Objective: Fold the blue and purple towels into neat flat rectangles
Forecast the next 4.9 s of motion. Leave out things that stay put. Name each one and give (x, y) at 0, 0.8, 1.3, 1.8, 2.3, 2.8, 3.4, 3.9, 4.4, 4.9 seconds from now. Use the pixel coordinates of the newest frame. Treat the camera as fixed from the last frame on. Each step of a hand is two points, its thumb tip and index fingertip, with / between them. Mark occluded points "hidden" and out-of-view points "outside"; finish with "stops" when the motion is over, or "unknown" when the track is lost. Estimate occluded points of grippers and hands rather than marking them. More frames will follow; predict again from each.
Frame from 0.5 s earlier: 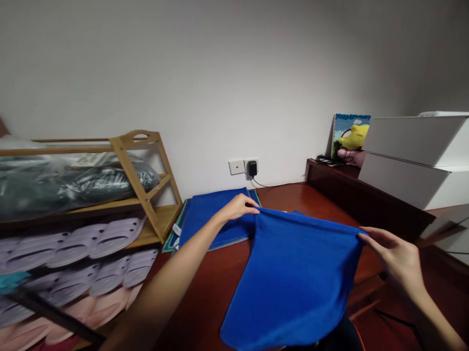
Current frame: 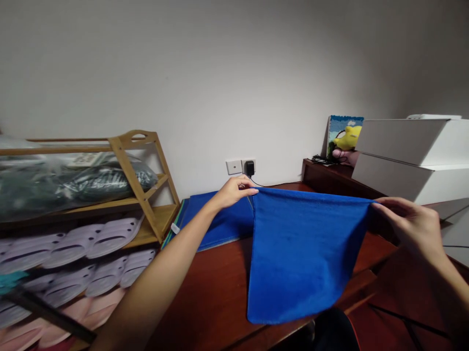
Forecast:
blue towel: (304, 249) hidden (325, 241) hidden (306, 246) (305, 238) stops
left hand: (259, 190)/(257, 192) (253, 160)/(251, 169) (227, 157)/(224, 171) (234, 196)/(231, 204) (264, 195)/(260, 200) (271, 203)/(270, 207) (282, 209)/(282, 201) (290, 211)/(286, 205) (294, 213)/(291, 205) (298, 255)/(299, 235)

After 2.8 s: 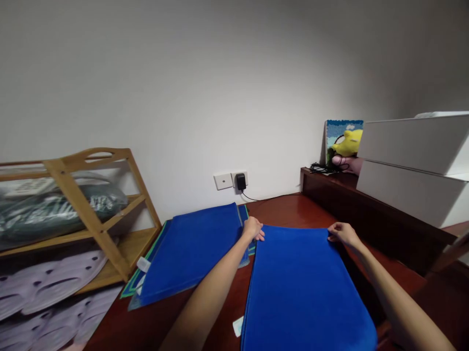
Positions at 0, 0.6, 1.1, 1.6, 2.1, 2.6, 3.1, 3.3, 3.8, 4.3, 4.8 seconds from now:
blue towel: (302, 288) (302, 277) (304, 278) (304, 278) (304, 278) (304, 278) (304, 277) (303, 278) (303, 275) (292, 272) (210, 274)
left hand: (265, 224)/(264, 230) (278, 231)/(279, 221) (288, 233)/(283, 224) (292, 235)/(289, 224) (297, 304)/(297, 271) (289, 313)/(291, 276) (266, 223)/(268, 218) (269, 223)/(270, 217) (271, 220)/(269, 217) (242, 210)/(240, 204) (136, 206)/(132, 201)
right hand: (326, 229)/(330, 231) (312, 229)/(313, 222) (304, 234)/(307, 225) (304, 235)/(305, 225) (305, 307)/(297, 270) (334, 338)/(319, 295) (329, 225)/(329, 221) (324, 227)/(325, 226) (326, 221)/(328, 219) (339, 206)/(337, 201) (296, 190)/(299, 185)

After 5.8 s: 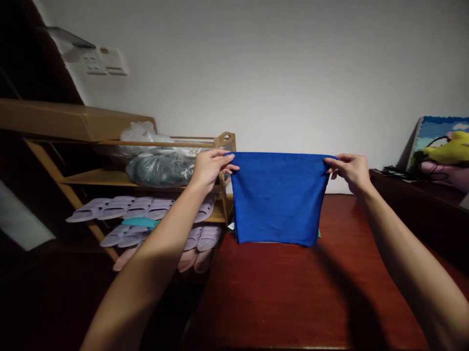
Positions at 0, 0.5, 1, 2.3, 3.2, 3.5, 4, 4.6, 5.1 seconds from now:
blue towel: (278, 198) (275, 204) (273, 214) stops
left hand: (234, 158)/(232, 156) (245, 167)/(243, 164) (250, 182)/(250, 179) (262, 195)/(258, 191) (261, 204)/(255, 198) (260, 205)/(255, 200) (263, 220)/(259, 210) (261, 225)/(257, 215) (261, 225)/(258, 215)
right hand: (324, 159)/(328, 162) (304, 169)/(307, 169) (294, 185)/(296, 184) (281, 198)/(283, 192) (280, 205)/(283, 199) (280, 208)/(283, 200) (285, 220)/(286, 210) unknown

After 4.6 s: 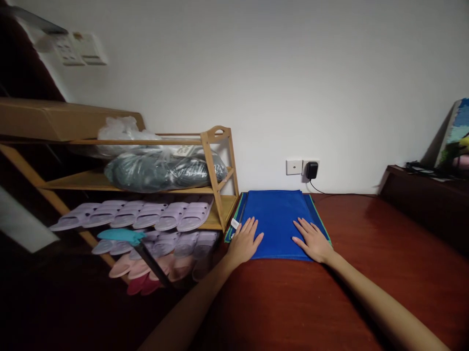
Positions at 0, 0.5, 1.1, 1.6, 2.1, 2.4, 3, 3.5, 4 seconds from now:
blue towel: (277, 221) (277, 221) (277, 221) (277, 221) (277, 221) (277, 221) (282, 236) (290, 253) (304, 280)
stack of folded towels: (277, 223) (277, 223) (277, 223) (277, 223) (277, 223) (277, 223) (282, 239) (290, 255) (304, 282)

